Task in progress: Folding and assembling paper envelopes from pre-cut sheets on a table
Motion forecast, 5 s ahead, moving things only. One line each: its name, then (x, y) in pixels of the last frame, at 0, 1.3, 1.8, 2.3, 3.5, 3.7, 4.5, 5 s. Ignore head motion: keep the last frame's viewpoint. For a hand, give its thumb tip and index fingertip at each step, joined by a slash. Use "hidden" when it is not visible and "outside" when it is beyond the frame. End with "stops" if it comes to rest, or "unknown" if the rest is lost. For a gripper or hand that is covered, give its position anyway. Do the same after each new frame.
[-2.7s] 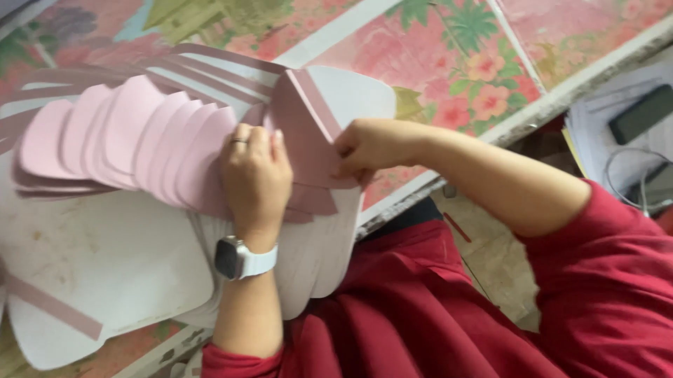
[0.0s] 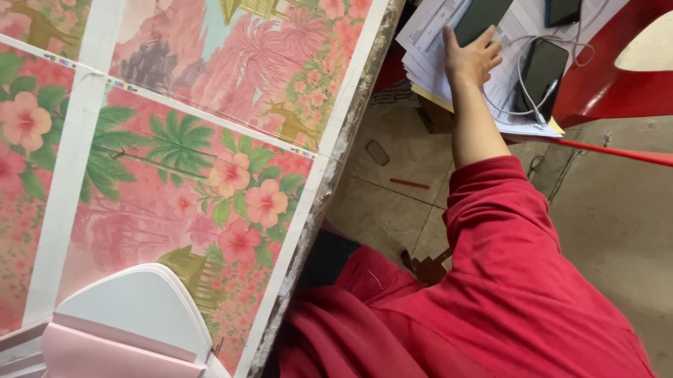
dark rectangular power bank: (482, 17) (483, 39) (483, 33) (435, 88) (435, 88) (435, 88) (435, 88) hidden
right hand: (449, 27)/(495, 29) (494, 63)/(497, 47) (495, 59)/(487, 50) (424, 73)/(410, 73) outside outside (53, 324)/(59, 311) outside/(125, 367)

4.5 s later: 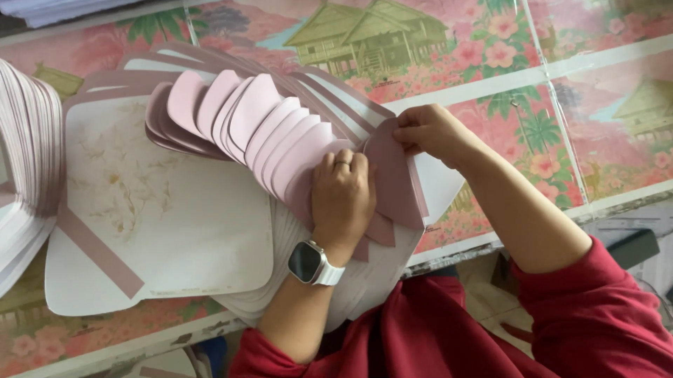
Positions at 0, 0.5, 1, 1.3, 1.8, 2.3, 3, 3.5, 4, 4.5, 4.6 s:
stack of pink and white envelope sheets: (268, 184) (264, 188) (269, 187) (278, 180) (276, 177) (275, 182) (273, 200) (272, 185) (269, 195) (274, 193) (281, 188)
left hand: (373, 166)/(359, 174) (367, 167)/(360, 174) (372, 168)/(354, 168) (420, 198)/(424, 194) (405, 204)/(397, 211) (404, 209)/(413, 187) (381, 171)/(366, 179) (348, 182)/(357, 182) (363, 167)/(362, 176) (371, 166)/(363, 171) (372, 163)/(360, 170)
right hand: (393, 135)/(392, 132) (405, 189)/(397, 191) (423, 204)/(421, 214) (426, 151)/(444, 121) (423, 151)/(439, 126) (477, 133)/(463, 127) (403, 155)/(391, 131) (391, 133)/(388, 139) (399, 173)/(396, 173) (408, 208)/(413, 217) (411, 216)/(417, 225)

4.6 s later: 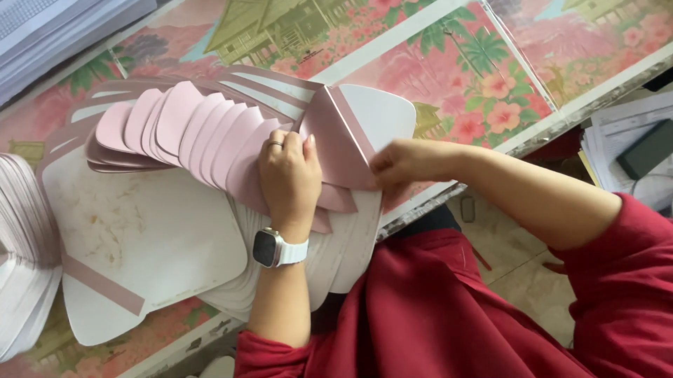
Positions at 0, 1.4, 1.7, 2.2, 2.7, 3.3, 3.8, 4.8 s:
stack of pink and white envelope sheets: (226, 189) (218, 188) (211, 183) (222, 184) (217, 187) (223, 183) (252, 174) (210, 181)
left hand: (309, 140)/(299, 151) (353, 171)/(360, 156) (297, 142)/(298, 150) (313, 143)/(300, 153) (314, 145)/(303, 150) (312, 137)/(289, 120) (349, 166)/(361, 162) (349, 161)/(350, 156)
right hand: (364, 181)/(374, 188) (338, 84)/(321, 59) (304, 130)/(295, 96) (330, 105)/(332, 111) (342, 146)/(345, 150) (370, 184)/(376, 189) (370, 117)/(378, 90) (327, 95)/(307, 70)

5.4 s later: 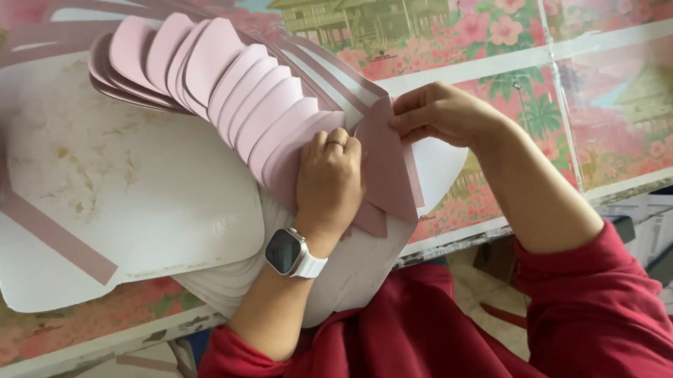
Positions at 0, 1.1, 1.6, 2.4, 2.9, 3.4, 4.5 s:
stack of pink and white envelope sheets: (242, 158) (254, 183) (260, 181) (255, 165) (245, 161) (247, 159) (252, 173)
left hand: (364, 155)/(350, 159) (370, 146)/(355, 147) (389, 193)/(396, 201) (388, 200)/(398, 180) (384, 153)/(348, 149) (367, 152)/(353, 156) (367, 160)/(348, 152)
right hand: (394, 123)/(383, 117) (403, 218)/(403, 224) (428, 141)/(449, 122) (422, 117)/(421, 78) (423, 87)/(384, 86) (395, 119)/(396, 119) (452, 146)/(463, 127)

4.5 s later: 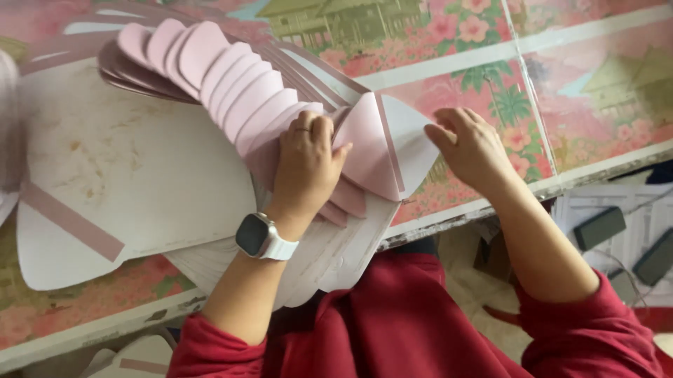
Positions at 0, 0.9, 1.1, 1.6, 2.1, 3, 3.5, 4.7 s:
left hand: (347, 145)/(328, 137) (400, 192)/(410, 166) (402, 190)/(401, 171) (389, 188)/(387, 185) (362, 142)/(348, 148) (362, 146)/(352, 149) (366, 142)/(350, 144) (393, 185)/(402, 172)
right hand: (427, 132)/(436, 116) (440, 146)/(442, 122) (435, 144)/(447, 120) (399, 118)/(397, 88) (414, 88)/(399, 100) (399, 168)/(394, 170) (413, 209)/(413, 202) (431, 101)/(409, 79)

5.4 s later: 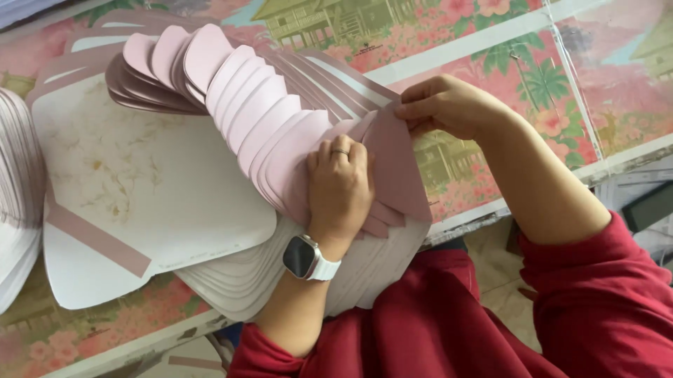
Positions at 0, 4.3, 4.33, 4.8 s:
stack of pink and white envelope sheets: (242, 168) outside (341, 206) (359, 165)
left hand: (373, 154)/(357, 158) outside/(29, 324) outside/(24, 333) (194, 324)/(146, 280)

